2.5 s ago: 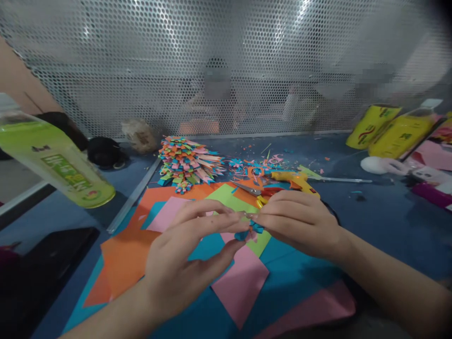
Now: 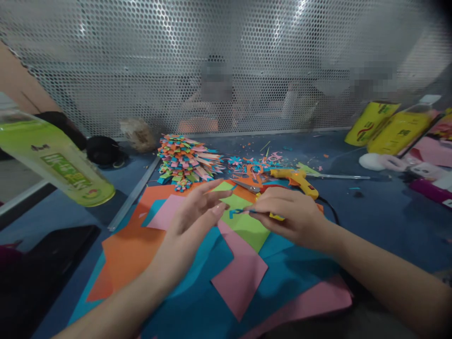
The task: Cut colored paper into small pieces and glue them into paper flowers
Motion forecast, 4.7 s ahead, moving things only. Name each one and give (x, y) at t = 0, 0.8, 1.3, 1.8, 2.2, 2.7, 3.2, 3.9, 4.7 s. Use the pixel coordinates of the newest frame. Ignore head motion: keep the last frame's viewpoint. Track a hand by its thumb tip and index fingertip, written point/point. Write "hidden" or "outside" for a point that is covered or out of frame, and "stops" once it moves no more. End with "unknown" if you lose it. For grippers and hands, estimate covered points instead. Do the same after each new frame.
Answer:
small blue, orange and pink paper flower: (240, 212) (246, 230) (247, 232) (237, 214) (237, 215) (237, 212) (237, 209) (238, 212) (247, 217)
left hand: (225, 203)/(226, 184) (243, 226)/(240, 203) (244, 228)/(240, 206) (235, 214)/(228, 199) (236, 217)/(231, 201) (235, 213)/(230, 202) (232, 206)/(226, 196) (240, 220)/(235, 186) (245, 213)/(239, 193)
right hand: (257, 216)/(252, 219) (268, 230)/(251, 222) (267, 234)/(252, 225) (252, 217)/(242, 211) (248, 219)/(237, 212) (249, 218)/(241, 210) (258, 199)/(251, 198) (253, 206)/(245, 201) (248, 207)/(252, 213)

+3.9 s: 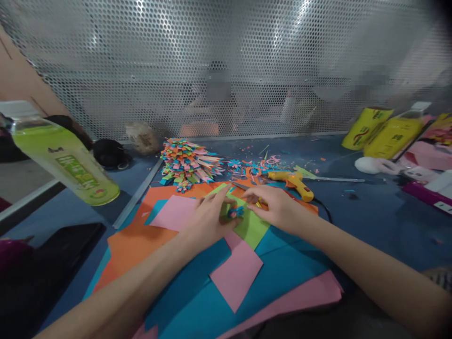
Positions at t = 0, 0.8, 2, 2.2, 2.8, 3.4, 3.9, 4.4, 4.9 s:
small blue, orange and pink paper flower: (237, 212) (244, 216) (200, 180) (203, 180) (204, 183) (205, 186) stops
scissors with red and yellow handles: (257, 195) (257, 195) (262, 186) (258, 193) stops
left hand: (238, 219)/(234, 187) (242, 212)/(238, 193) (199, 180)/(190, 177) (200, 182)/(192, 176) (202, 182)/(195, 177) (200, 183)/(195, 179) stops
right hand: (250, 206)/(243, 201) (246, 206)/(249, 212) (255, 199)/(266, 186) (254, 203)/(262, 187) (254, 202)/(262, 186) (253, 200)/(263, 185) (255, 199)/(265, 187) stops

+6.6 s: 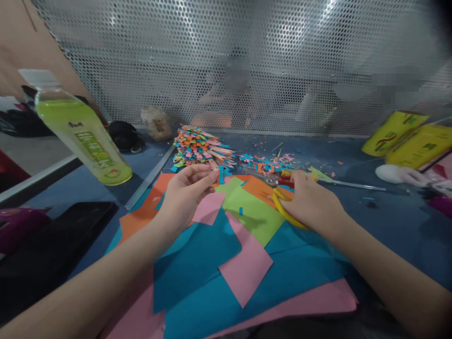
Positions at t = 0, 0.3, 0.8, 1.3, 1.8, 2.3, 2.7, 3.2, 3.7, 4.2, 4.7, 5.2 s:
small blue, orange and pink paper flower: (222, 173) (228, 179) (251, 197) (258, 207) (261, 202) (263, 208) (257, 200) (257, 202) stops
scissors with red and yellow handles: (277, 186) (279, 201) (272, 200) stops
left hand: (221, 174)/(211, 170) (225, 179)/(218, 172) (248, 197)/(240, 188) (255, 208)/(253, 198) (250, 208)/(250, 182) (253, 211)/(258, 197) (255, 201)/(249, 189) stops
right hand: (276, 194)/(291, 185) (275, 208)/(284, 197) (260, 206)/(256, 191) (261, 208)/(266, 210) (261, 203)/(268, 208) (263, 204)/(277, 220) (259, 207)/(264, 211) (261, 208)/(270, 217) stops

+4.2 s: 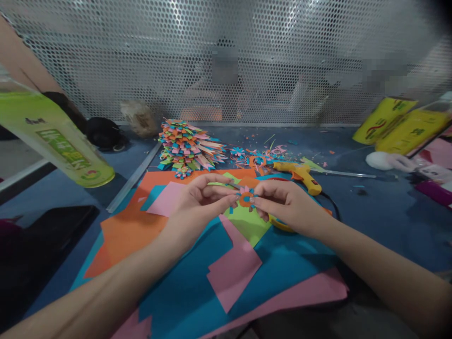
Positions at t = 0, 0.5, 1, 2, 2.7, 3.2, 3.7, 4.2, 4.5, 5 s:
small blue, orange and pink paper flower: (246, 198) (246, 199) (246, 199) (241, 213) (241, 217) (238, 221) (243, 200) (254, 176) (244, 193) (245, 197)
left hand: (241, 197)/(231, 183) (240, 194)/(235, 182) (239, 197)/(233, 184) (244, 203)/(235, 179) (250, 211)/(243, 188) (241, 201)/(235, 183) (228, 189)/(222, 175) (245, 211)/(241, 197) (233, 190)/(231, 179) (240, 200)/(235, 186)
right hand: (250, 200)/(260, 209) (250, 203)/(261, 212) (250, 203)/(260, 212) (246, 216)/(259, 220) (247, 221)/(257, 225) (244, 225)/(257, 226) (246, 205)/(259, 209) (257, 180)/(265, 188) (250, 197)/(259, 203) (248, 199)/(259, 205)

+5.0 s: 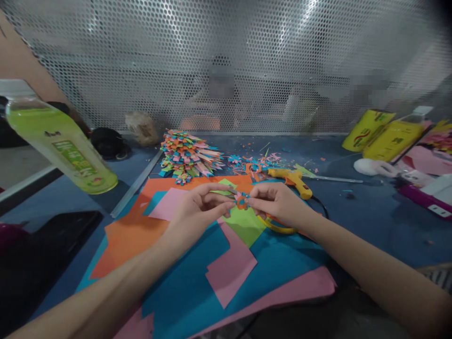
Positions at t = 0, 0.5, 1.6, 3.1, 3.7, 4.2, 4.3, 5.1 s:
small blue, orange and pink paper flower: (242, 201) (243, 203) (242, 200) (231, 201) stops
left hand: (236, 203)/(232, 191) (239, 206)/(233, 195) (236, 202)/(230, 194) (225, 196)/(224, 183) (235, 204)/(228, 185) (237, 211)/(234, 193) (240, 215)/(238, 198) (227, 196)/(221, 173)
right hand: (244, 202)/(254, 208) (244, 202)/(251, 209) (241, 212)/(241, 209) (243, 204)/(232, 190) (243, 201)/(231, 185) (240, 211)/(232, 190) (241, 212)/(232, 194) (247, 201)/(238, 188)

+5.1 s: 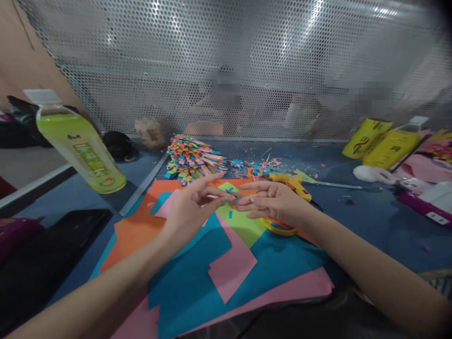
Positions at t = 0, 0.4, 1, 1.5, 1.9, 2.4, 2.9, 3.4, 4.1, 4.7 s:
left hand: (230, 196)/(226, 176) (240, 209)/(248, 195) (246, 210)/(253, 190) (243, 212)/(253, 188) (235, 197)/(229, 169) (227, 187)/(219, 166) (240, 200)/(235, 178) (236, 207)/(247, 183) (228, 199)/(230, 171) (233, 204)/(230, 174)
right hand: (249, 202)/(241, 190) (243, 201)/(232, 193) (245, 194)/(226, 195) (253, 183)/(231, 197) (254, 183)/(230, 188) (241, 210)/(234, 208) (245, 210)/(233, 208) (245, 202)/(237, 199) (250, 200)/(250, 199) (266, 232)/(267, 229)

